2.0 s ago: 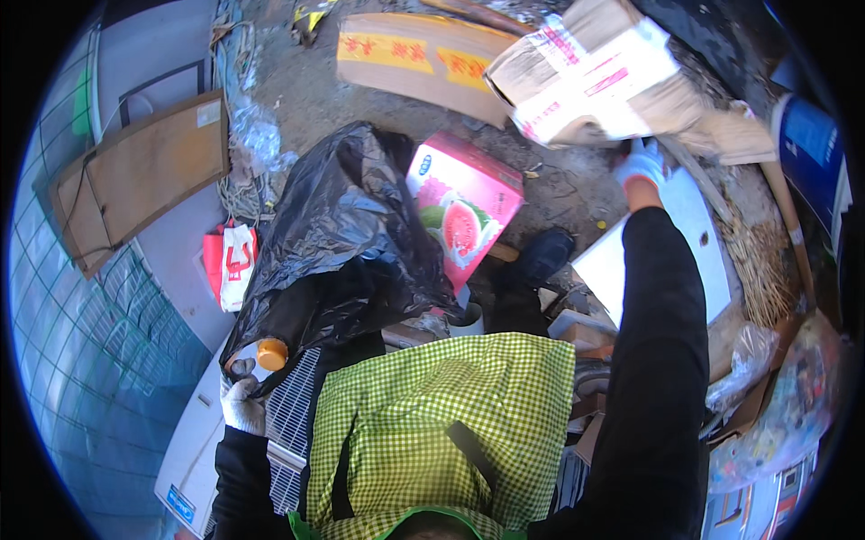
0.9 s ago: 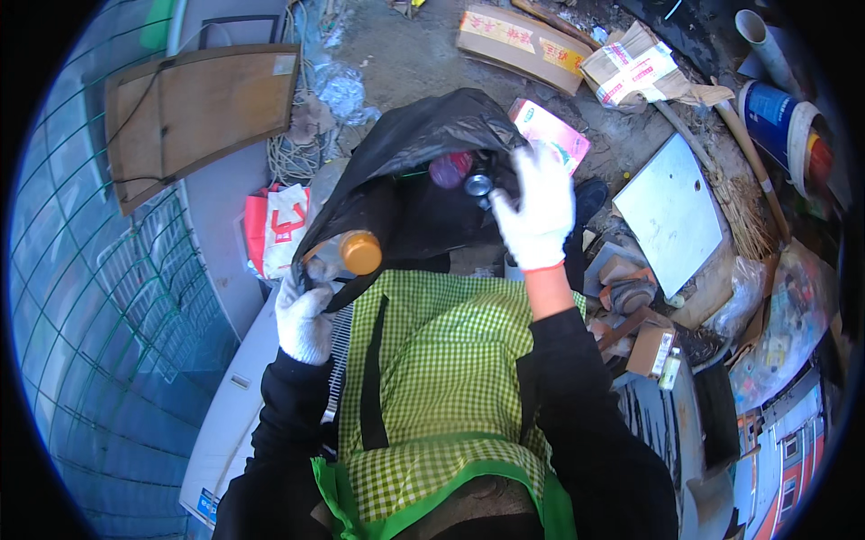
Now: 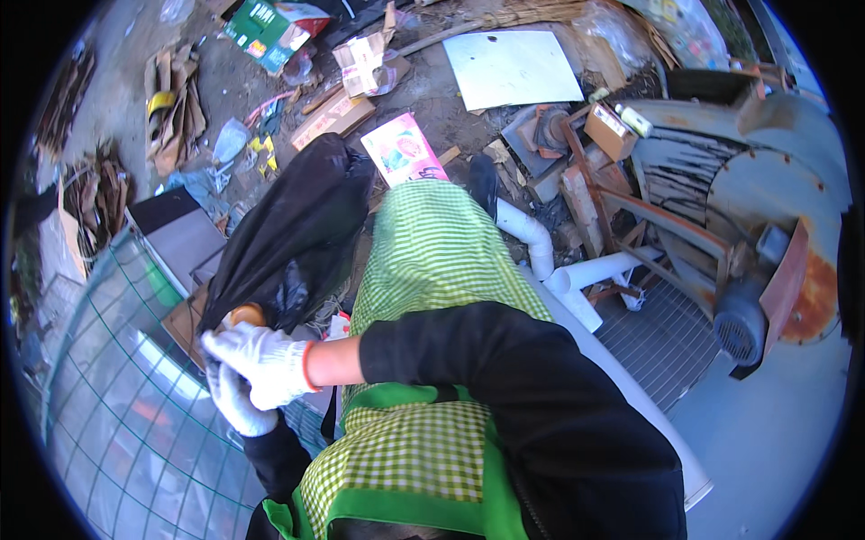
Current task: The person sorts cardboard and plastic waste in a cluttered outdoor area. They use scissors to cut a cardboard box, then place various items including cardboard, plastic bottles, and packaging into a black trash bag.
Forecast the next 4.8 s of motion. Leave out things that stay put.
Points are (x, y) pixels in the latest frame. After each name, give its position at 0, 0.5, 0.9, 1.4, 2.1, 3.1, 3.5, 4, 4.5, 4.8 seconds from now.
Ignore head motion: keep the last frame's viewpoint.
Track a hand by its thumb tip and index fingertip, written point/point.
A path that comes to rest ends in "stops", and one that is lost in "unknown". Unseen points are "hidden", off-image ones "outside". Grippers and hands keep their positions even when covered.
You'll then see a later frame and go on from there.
black trash bag: (295, 229) (199, 235) (222, 199) (159, 102) hidden hidden hidden hidden hidden hidden
clear plastic jug with orange cap: (246, 319) (162, 364) (93, 264) hidden hidden hidden hidden hidden hidden hidden
left hand: (217, 364)/(206, 337) (166, 342)/(166, 325) (102, 298)/(109, 293) (48, 238)/(52, 229) unknown
right hand: (252, 390)/(218, 341) (177, 329)/(157, 296) (263, 174)/(262, 162) (173, 38)/(178, 25) unknown

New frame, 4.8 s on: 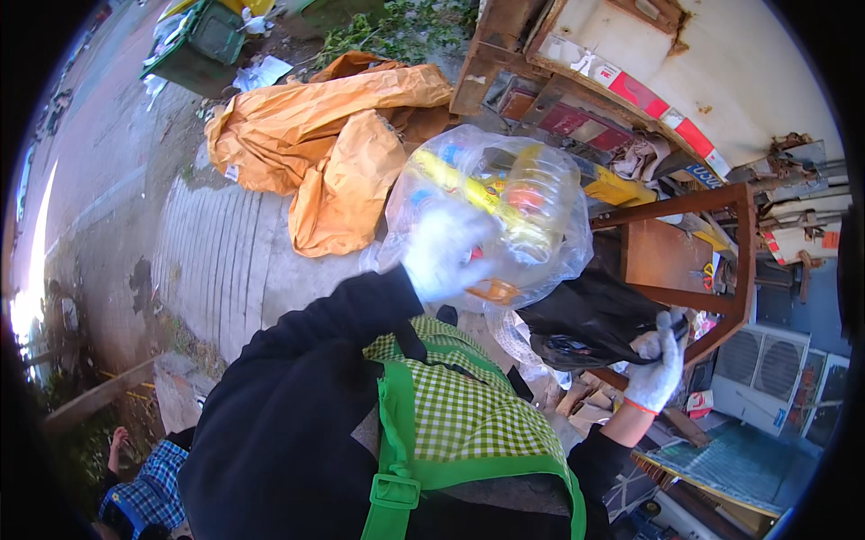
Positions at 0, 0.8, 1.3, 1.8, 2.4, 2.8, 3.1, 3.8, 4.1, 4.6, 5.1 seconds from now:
black trash bag: (595, 319) (547, 255) (509, 210) (491, 207) (495, 200) (479, 192) (467, 193) stops
clear plastic jug with orange cap: (531, 209) (552, 181) stops
large clear bag of plastic bottles: (487, 219) (479, 216) (453, 217) (461, 209) (506, 199) (500, 201) (501, 215) (488, 220) (468, 216) (492, 227) (496, 215)
left hand: (483, 263)/(491, 230) (391, 182)/(402, 185) (399, 195)/(414, 193) (370, 203)/(381, 192) (429, 220)/(436, 208) (394, 205)/(406, 195) (420, 207)/(430, 203) (398, 227)/(397, 216) (405, 247)/(391, 216) (385, 213)/(377, 219) (350, 170)/(356, 196)

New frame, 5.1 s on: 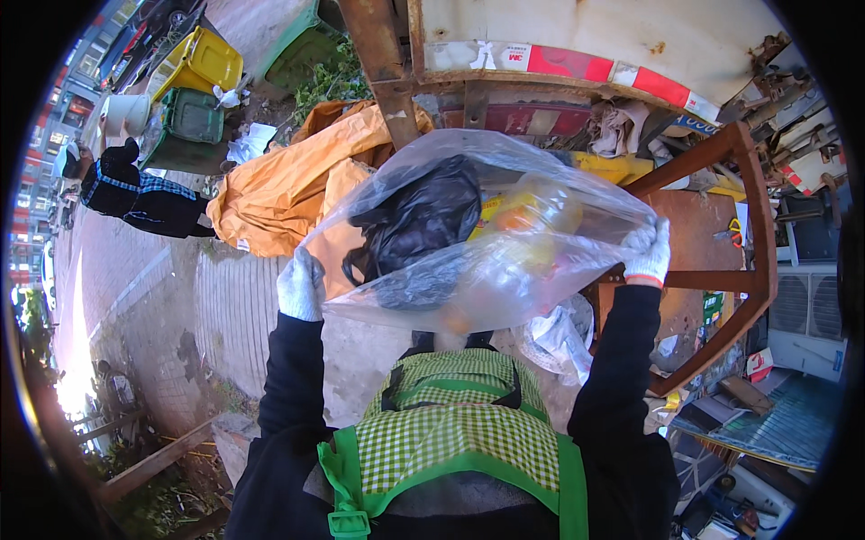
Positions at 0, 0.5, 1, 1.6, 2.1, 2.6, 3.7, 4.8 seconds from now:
large clear bag of plastic bottles: (473, 240) (474, 236) (461, 223) (455, 212) (559, 265) stops
left hand: (300, 247)/(313, 268) (311, 166)/(320, 185) (322, 153)/(327, 165) (321, 184)/(319, 186) (591, 447)/(619, 450) (602, 442)/(604, 437) (646, 394)/(639, 388) (707, 348)/(702, 350)
right hand: (666, 217)/(654, 221) (667, 225)/(655, 224) (629, 193)/(624, 187) (478, 464)/(481, 466) (489, 487)/(490, 483) (476, 499)/(473, 495) (617, 494)/(615, 491) (751, 383)/(748, 381)

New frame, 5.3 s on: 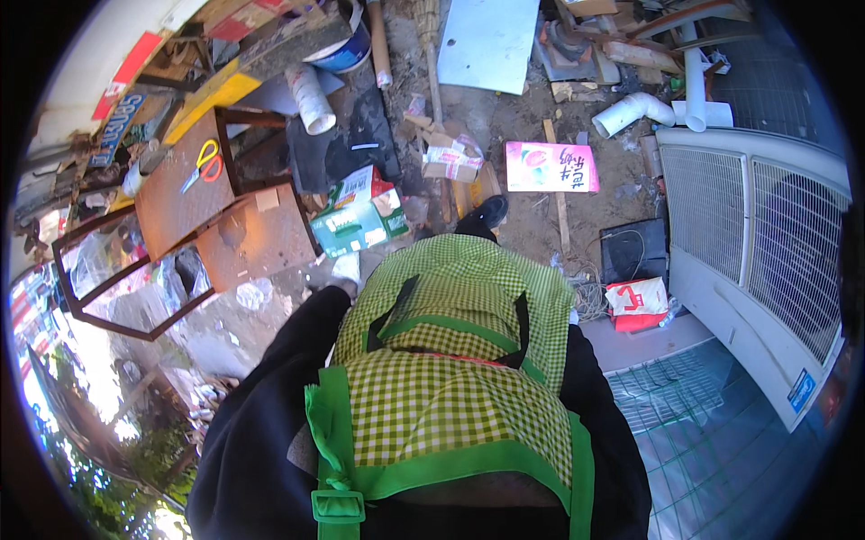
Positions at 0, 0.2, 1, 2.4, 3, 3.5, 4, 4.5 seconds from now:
torn cardboard box with white and red tape: (451, 155) (451, 155) (440, 142) (434, 189) (457, 258) (438, 291) stops
left hand: (352, 269)/(353, 271) (352, 273)/(353, 275) (419, 346)/(421, 344) (449, 241)/(438, 232) (482, 298)/(480, 292) (556, 353)/(558, 353) (560, 360)/(563, 358) (498, 367)/(499, 365)
right hand: (553, 295)/(553, 290) (547, 311)/(547, 307) (446, 150)/(459, 127) (436, 187)/(437, 177) (455, 292)/(446, 282) (543, 253)/(538, 242) (600, 191)/(599, 184) (541, 203)/(540, 198)

